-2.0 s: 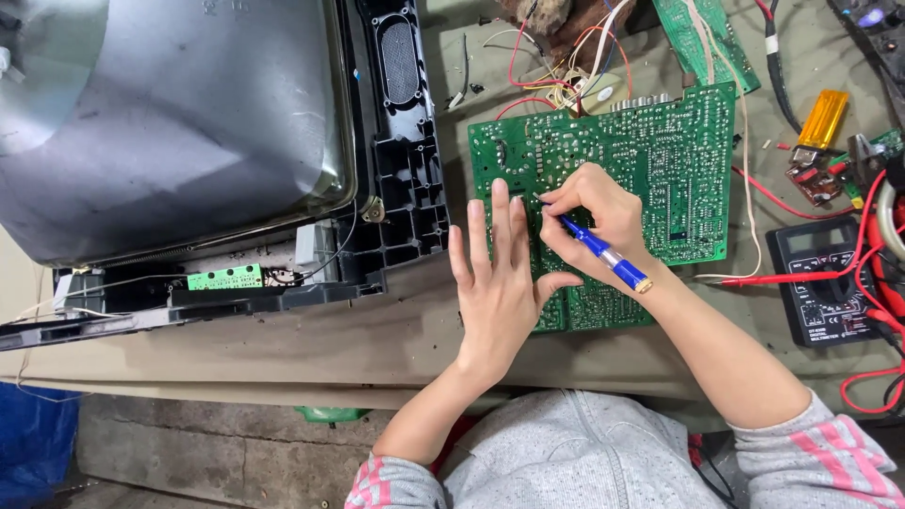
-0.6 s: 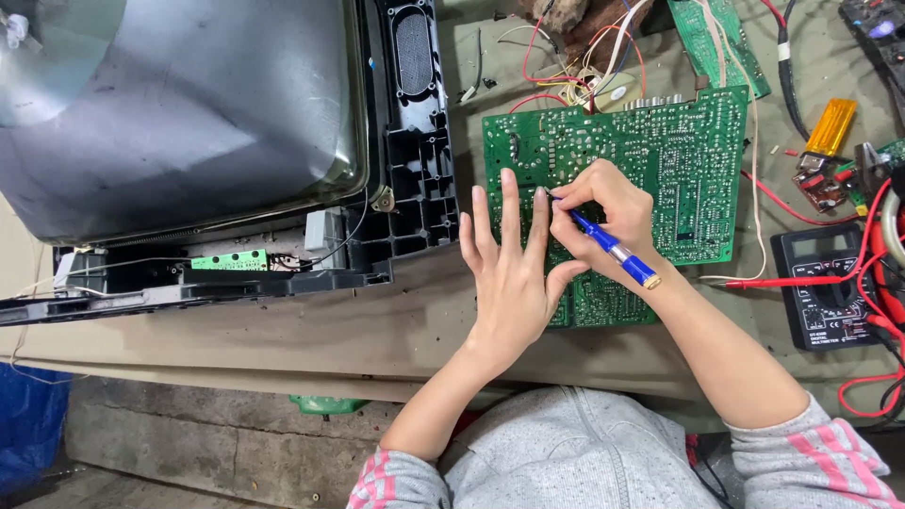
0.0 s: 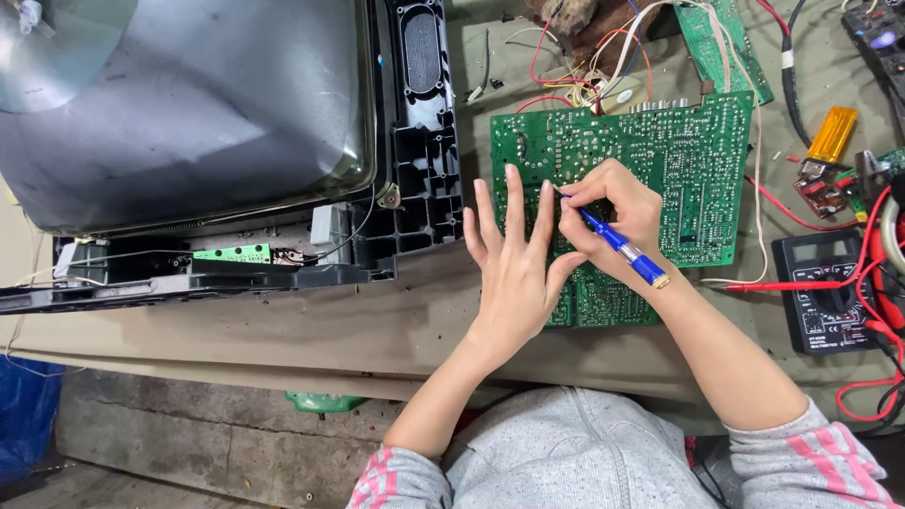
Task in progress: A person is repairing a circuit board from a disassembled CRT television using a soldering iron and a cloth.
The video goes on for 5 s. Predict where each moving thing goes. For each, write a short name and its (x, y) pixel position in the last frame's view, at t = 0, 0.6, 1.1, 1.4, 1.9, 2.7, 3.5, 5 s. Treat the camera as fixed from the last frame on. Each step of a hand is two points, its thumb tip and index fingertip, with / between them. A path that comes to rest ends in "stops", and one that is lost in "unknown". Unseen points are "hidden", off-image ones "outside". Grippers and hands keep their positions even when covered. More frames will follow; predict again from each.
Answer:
blue tester screwdriver: (615, 240) (612, 242) (605, 250) (601, 245) (603, 246) (620, 236) (595, 246) (600, 244)
left hand: (586, 256)/(551, 185) (571, 270)/(545, 205) (530, 257)/(516, 251) (525, 260)/(513, 256) (510, 247)/(520, 237) (546, 301)/(540, 202) (514, 253)/(504, 251) (557, 284)/(536, 195)
right hand: (564, 197)/(574, 207) (561, 200)/(571, 210) (549, 214)/(562, 222) (547, 211)/(558, 224) (547, 207)/(558, 221) (559, 199)/(575, 209) (542, 209)/(550, 220) (552, 203)/(559, 211)

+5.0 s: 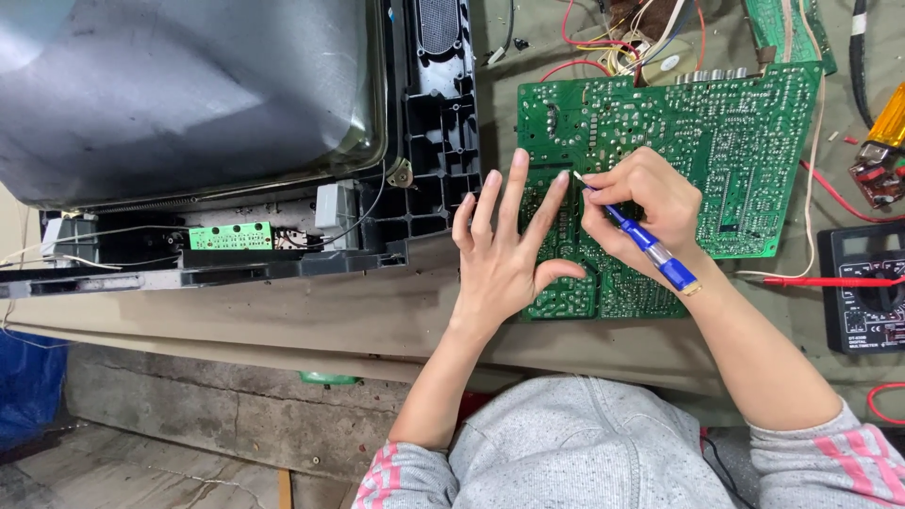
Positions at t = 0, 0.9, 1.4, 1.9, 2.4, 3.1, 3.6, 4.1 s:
blue tester screwdriver: (641, 238) (638, 236) (643, 239) (644, 244) (640, 241) (626, 237) (632, 229) (595, 240)
left hand: (588, 280)/(570, 180) (584, 271)/(566, 186) (585, 272)/(569, 182) (584, 271)/(568, 195) (550, 240)/(538, 239) (510, 217)/(519, 197) (509, 219)/(518, 198) (508, 223)/(513, 203)
right hand: (587, 190)/(595, 199) (586, 186)/(591, 201) (589, 187)/(594, 200) (588, 197)/(592, 211) (584, 194)/(590, 209) (575, 191)/(574, 205) (572, 190)/(578, 203) (548, 200)/(549, 213)

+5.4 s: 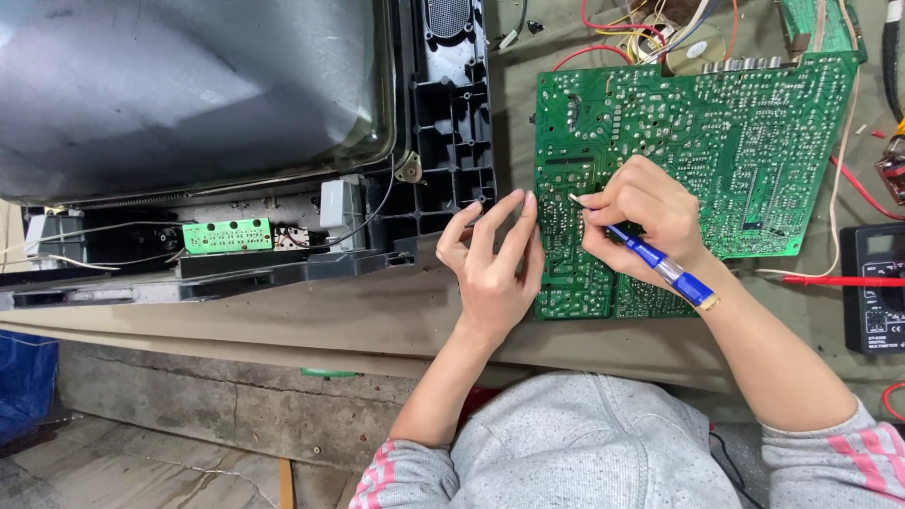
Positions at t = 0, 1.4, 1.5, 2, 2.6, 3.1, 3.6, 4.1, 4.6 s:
blue tester screwdriver: (646, 253) (666, 257) (666, 257) (665, 256) (686, 247) (697, 238) (696, 238) (692, 238) (689, 246)
left hand: (528, 222)/(538, 200) (529, 222)/(541, 202) (529, 222)/(541, 201) (529, 222)/(541, 201) (600, 305)/(598, 196) (609, 303)/(605, 207) (596, 278)/(577, 206) (602, 281)/(590, 204) (609, 280)/(599, 196)
right hand: (583, 206)/(592, 225) (605, 205)/(609, 226) (605, 203)/(608, 224) (603, 206)/(606, 227) (614, 202)/(624, 219) (615, 196)/(630, 210) stops

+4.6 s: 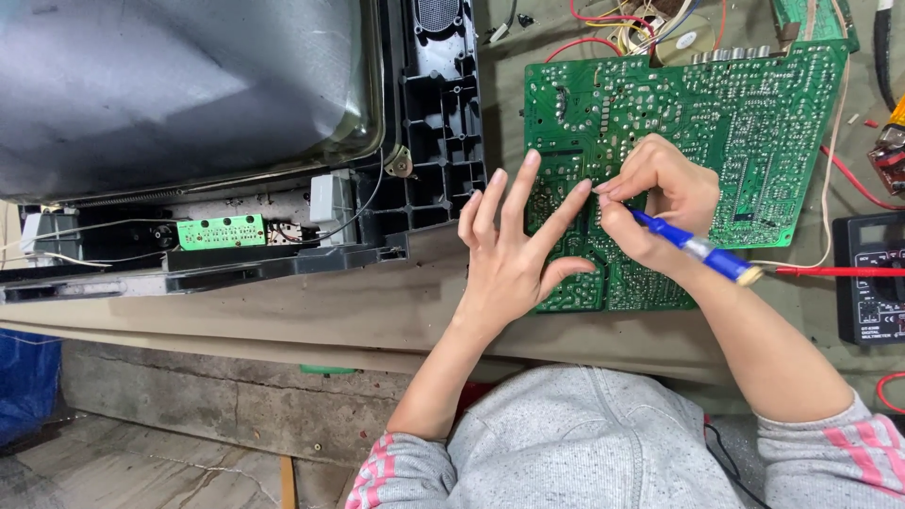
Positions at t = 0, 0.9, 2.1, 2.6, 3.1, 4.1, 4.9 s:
blue tester screwdriver: (676, 236) (688, 235) (665, 237) (656, 246) (657, 243) (661, 232) (672, 234)
left hand: (597, 271)/(586, 187) (587, 256)/(578, 204) (554, 276)/(560, 262) (530, 248)/(551, 249) (516, 226)/(517, 202) (520, 226)/(522, 202) (525, 228)/(527, 200)
right hand: (601, 188)/(615, 202) (635, 184)/(632, 181) (588, 185)/(617, 225) (588, 186)/(625, 233) (590, 187)/(630, 233) (586, 194)/(631, 233) (583, 193)/(627, 230)

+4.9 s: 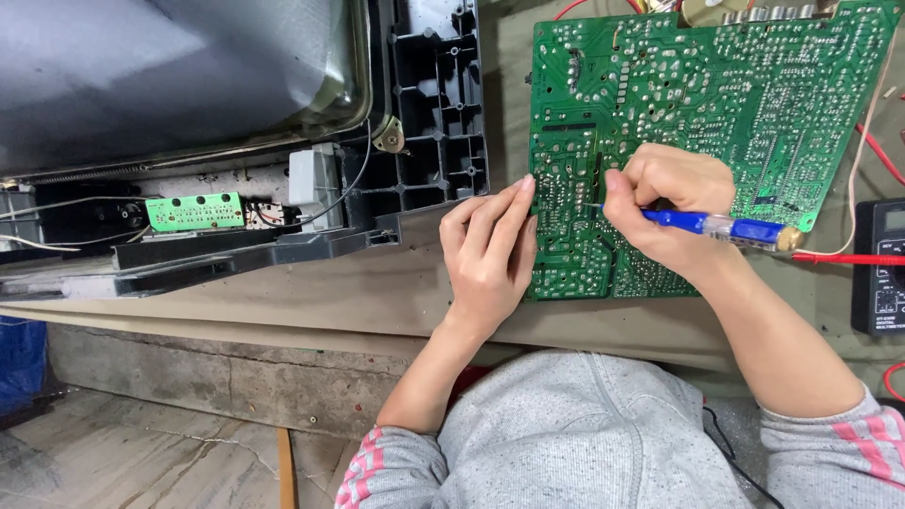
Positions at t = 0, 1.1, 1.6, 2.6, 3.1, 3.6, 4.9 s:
blue tester screwdriver: (694, 223) (663, 231) (659, 231) (660, 234) stops
right hand: (596, 175)/(643, 217) (572, 191)/(602, 212) (573, 186)/(602, 208) (575, 189)/(605, 214) (578, 188)/(615, 223) stops

